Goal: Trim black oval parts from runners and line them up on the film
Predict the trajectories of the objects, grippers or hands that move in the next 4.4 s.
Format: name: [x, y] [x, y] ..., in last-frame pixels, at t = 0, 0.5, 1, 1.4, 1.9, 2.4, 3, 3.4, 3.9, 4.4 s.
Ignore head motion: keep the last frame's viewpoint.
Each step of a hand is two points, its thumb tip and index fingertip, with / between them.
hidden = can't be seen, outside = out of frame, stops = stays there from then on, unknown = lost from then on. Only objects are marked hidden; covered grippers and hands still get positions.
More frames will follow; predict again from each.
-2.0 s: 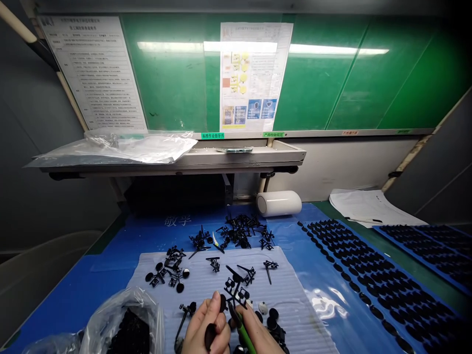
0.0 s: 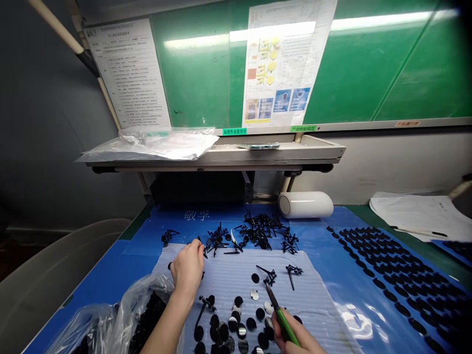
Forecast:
green-handled cutters: hidden [298, 353] outside outside outside [277, 332] [289, 332] [316, 344] outside outside
black plastic runner with oval parts: [198, 258] [258, 310] [257, 329] [264, 353] [263, 329] [240, 306] [260, 310] [291, 334] [268, 317] [261, 312]
left hand: [204, 245]/[204, 249] [239, 304]/[240, 302] [243, 291]/[240, 317] [255, 300]/[246, 328] [245, 297]/[242, 322] [233, 297]/[229, 315] [253, 324]/[257, 324] [248, 321]/[252, 347] [250, 320]/outside [247, 315]/[244, 347]

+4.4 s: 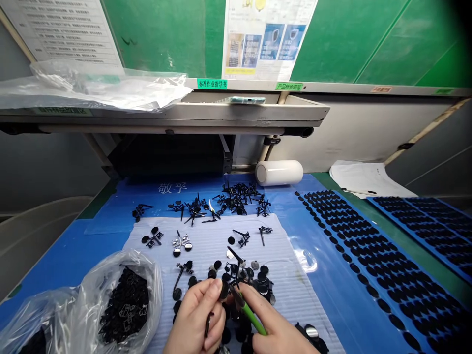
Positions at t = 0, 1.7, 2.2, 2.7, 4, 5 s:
green-handled cutters: [249, 313] [238, 272] [246, 289] [257, 332] [239, 289] [218, 268]
black plastic runner with oval parts: [181, 243] [183, 240] [227, 262] [241, 301] [222, 258] [169, 248]
left hand: [222, 278]/[218, 305] [183, 244]/[179, 245] [209, 253]/[213, 259] [225, 263]/[221, 297] [215, 265]/[213, 287] [201, 311]/[196, 334]
right hand: [263, 348]/[232, 290] [245, 297]/[234, 286] [240, 324]/[218, 270] outside/[228, 300] [249, 319]/[225, 274] [231, 287]/[216, 281]

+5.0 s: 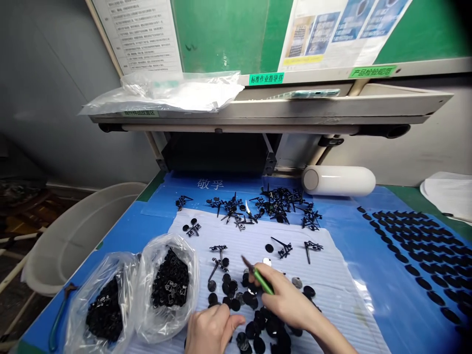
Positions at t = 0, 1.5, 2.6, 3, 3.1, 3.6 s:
green-handled cutters: [257, 275] [276, 339] outside outside outside [277, 319]
black plastic runner with oval parts: [192, 228] [264, 321] [282, 340] [281, 336] [282, 319] [262, 278]
left hand: [236, 313]/[230, 333] [260, 267]/[254, 293] [270, 281]/[265, 309] [264, 276]/[262, 305] [259, 274]/[258, 300] [249, 281]/[242, 309]
right hand: [272, 300]/[255, 288] [265, 340]/[252, 319] outside/[256, 325] outside/[263, 353] outside outside/[262, 295]

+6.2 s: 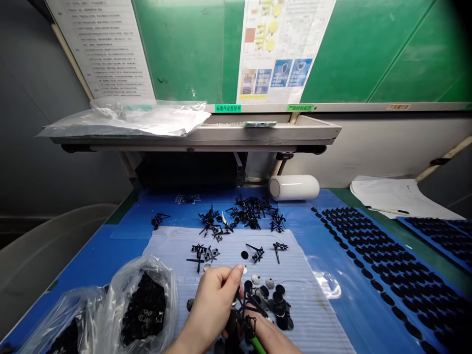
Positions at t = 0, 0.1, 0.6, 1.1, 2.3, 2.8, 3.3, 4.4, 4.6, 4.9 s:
green-handled cutters: [255, 341] [257, 343] [244, 316] [231, 307] hidden [256, 312] [255, 342] [258, 352] [262, 353] [254, 330]
black plastic runner with oval parts: [246, 307] [246, 309] [234, 278] [223, 270] hidden hidden hidden hidden hidden hidden
black plastic runner with oval parts: [159, 219] [159, 219] [159, 219] [159, 219] [182, 225] [228, 285] [242, 314] [245, 319] [247, 319] [244, 295]
left hand: [243, 263]/[242, 295] [243, 265]/[241, 295] [220, 261]/[219, 280] [210, 263]/[209, 283] [186, 226]/[188, 218] [221, 272]/[220, 280] [232, 275]/[233, 299] [233, 280]/[233, 305] [236, 280]/[235, 305] [227, 276]/[227, 297]
right hand: outside/[228, 326] outside/[229, 330] [257, 347]/[231, 303] [243, 332]/[223, 297] unknown

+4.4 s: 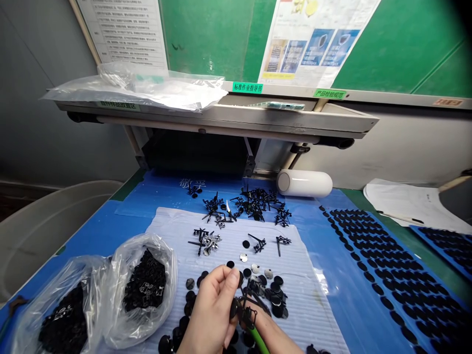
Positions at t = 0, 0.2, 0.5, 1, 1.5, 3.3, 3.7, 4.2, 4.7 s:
green-handled cutters: [257, 336] [259, 337] [252, 315] [245, 300] [228, 277] [255, 319] [261, 331] [263, 336] [253, 304]
black plastic runner with oval parts: [247, 306] [248, 306] [247, 282] [237, 257] [220, 253] hidden hidden hidden hidden
black plastic runner with oval parts: hidden hidden hidden hidden hidden [247, 281] [253, 298] [255, 299] [246, 260]
left hand: [238, 267]/[236, 291] [241, 268]/[238, 291] [232, 263]/[230, 282] [224, 265]/[222, 287] [209, 256]/[210, 272] [236, 257]/[236, 273] [242, 266]/[244, 283] [245, 265]/[241, 286] [234, 268]/[228, 287]
right hand: [248, 353]/[228, 296] outside/[231, 303] [262, 342]/[235, 311] [250, 328]/[235, 276] [240, 297]/[229, 289] [242, 338]/[234, 279] outside/[231, 295] outside/[232, 304] [262, 330]/[241, 281]

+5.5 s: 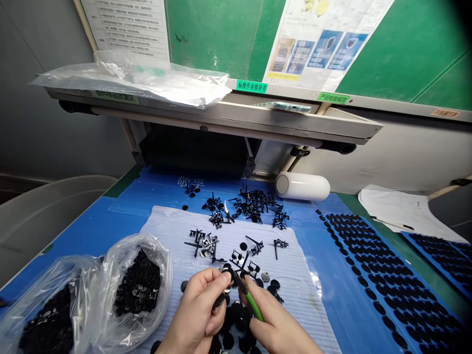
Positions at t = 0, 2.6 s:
black plastic runner with oval parts: [192, 188] [269, 328]
left hand: [229, 272]/[221, 291] [239, 285]/[238, 287]

